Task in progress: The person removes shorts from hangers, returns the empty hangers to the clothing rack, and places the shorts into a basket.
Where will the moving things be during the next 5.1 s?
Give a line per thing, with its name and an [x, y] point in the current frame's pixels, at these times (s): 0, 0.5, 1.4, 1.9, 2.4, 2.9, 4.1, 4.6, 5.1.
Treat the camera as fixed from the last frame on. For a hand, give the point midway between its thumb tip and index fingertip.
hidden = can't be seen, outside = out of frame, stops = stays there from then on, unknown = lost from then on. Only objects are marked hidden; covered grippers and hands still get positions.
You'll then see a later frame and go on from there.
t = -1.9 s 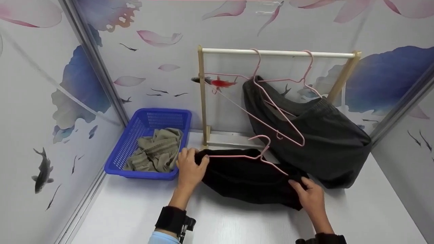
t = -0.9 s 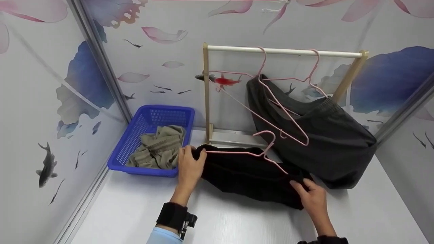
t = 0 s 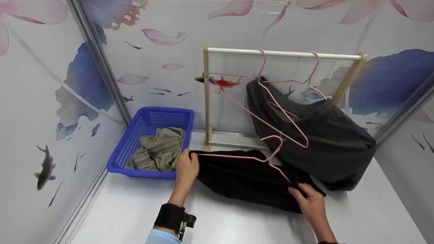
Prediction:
black shorts: [248, 182] [248, 181] [251, 183] [252, 184] [255, 185] [256, 190] stops
left hand: [197, 152] [195, 156] [201, 155] [202, 158] [204, 162] [209, 159] [228, 160] [236, 156] [242, 155]

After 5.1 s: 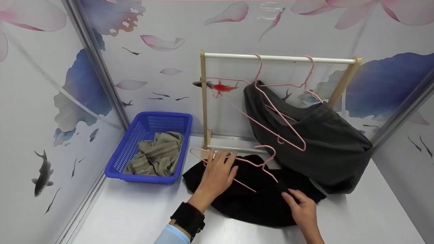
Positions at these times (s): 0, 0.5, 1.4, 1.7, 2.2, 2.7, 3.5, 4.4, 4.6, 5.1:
pink wire hanger: [251, 171] [248, 175] [242, 171] [239, 170] [231, 170] [230, 169] [230, 166] [241, 167] [244, 167] [247, 165]
left hand: [240, 159] [238, 167] [231, 162] [227, 160] [217, 160] [213, 160] [213, 157] [227, 156] [229, 156] [231, 150]
right hand: [285, 191] [285, 191] [287, 191] [288, 192] [289, 190] [294, 193] [300, 197] [299, 187] [299, 191] [304, 189]

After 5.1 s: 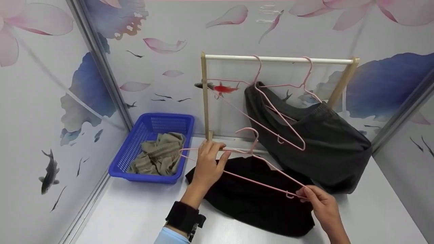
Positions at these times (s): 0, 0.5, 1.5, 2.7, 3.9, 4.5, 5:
pink wire hanger: [248, 164] [251, 162] [262, 140] [269, 123] [264, 106] [251, 96] [246, 98]
left hand: [232, 150] [228, 148] [225, 154] [223, 157] [222, 158] [224, 155] [227, 150]
right hand: [304, 189] [308, 186] [316, 177] [326, 162] [320, 142] [307, 126] [299, 124]

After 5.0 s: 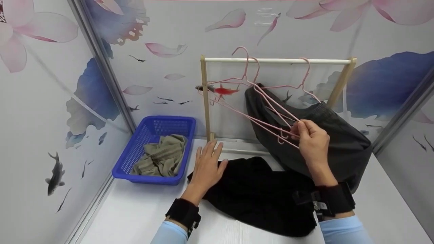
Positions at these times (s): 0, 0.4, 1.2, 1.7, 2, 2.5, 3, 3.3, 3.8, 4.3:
left hand: [228, 151] [229, 152] [232, 160] [234, 164] [236, 168] [243, 179] [251, 184] [258, 184] [263, 185] [268, 190]
right hand: [298, 124] [295, 127] [290, 141] [294, 159] [300, 170] [305, 183] [304, 188] [303, 188] [302, 188] [299, 184]

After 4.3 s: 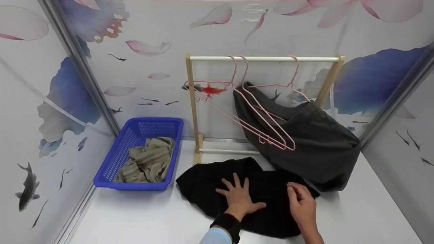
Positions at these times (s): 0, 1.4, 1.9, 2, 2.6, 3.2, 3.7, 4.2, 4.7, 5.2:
black shorts: [246, 197] [238, 199] [237, 198] [235, 198] [230, 202] [228, 202] [223, 187] [213, 174] [200, 158] [176, 140]
left hand: [259, 191] [237, 197] [234, 197] [233, 198] [229, 197] [221, 195] [217, 184] [206, 166] [190, 150] [164, 135]
right hand: [291, 184] [268, 184] [266, 189] [267, 189] [265, 185] [267, 182] [262, 183] stops

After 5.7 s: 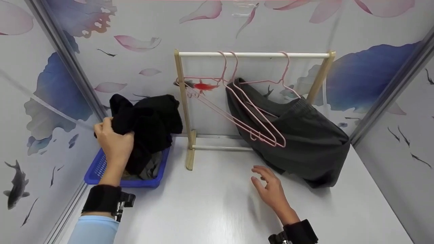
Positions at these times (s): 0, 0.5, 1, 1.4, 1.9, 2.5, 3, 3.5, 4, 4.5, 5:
black shorts: [145, 130] [129, 136] [133, 144] [137, 149] [138, 153] stops
left hand: [128, 126] [122, 130] [137, 141] [149, 150] [159, 156] [162, 158] [167, 157] [187, 157] [208, 157] [227, 155] [239, 155]
right hand: [255, 173] [255, 174] [256, 175] [258, 177] [260, 179] [261, 179] [264, 177] [266, 176] [268, 170] [272, 164] [281, 152]

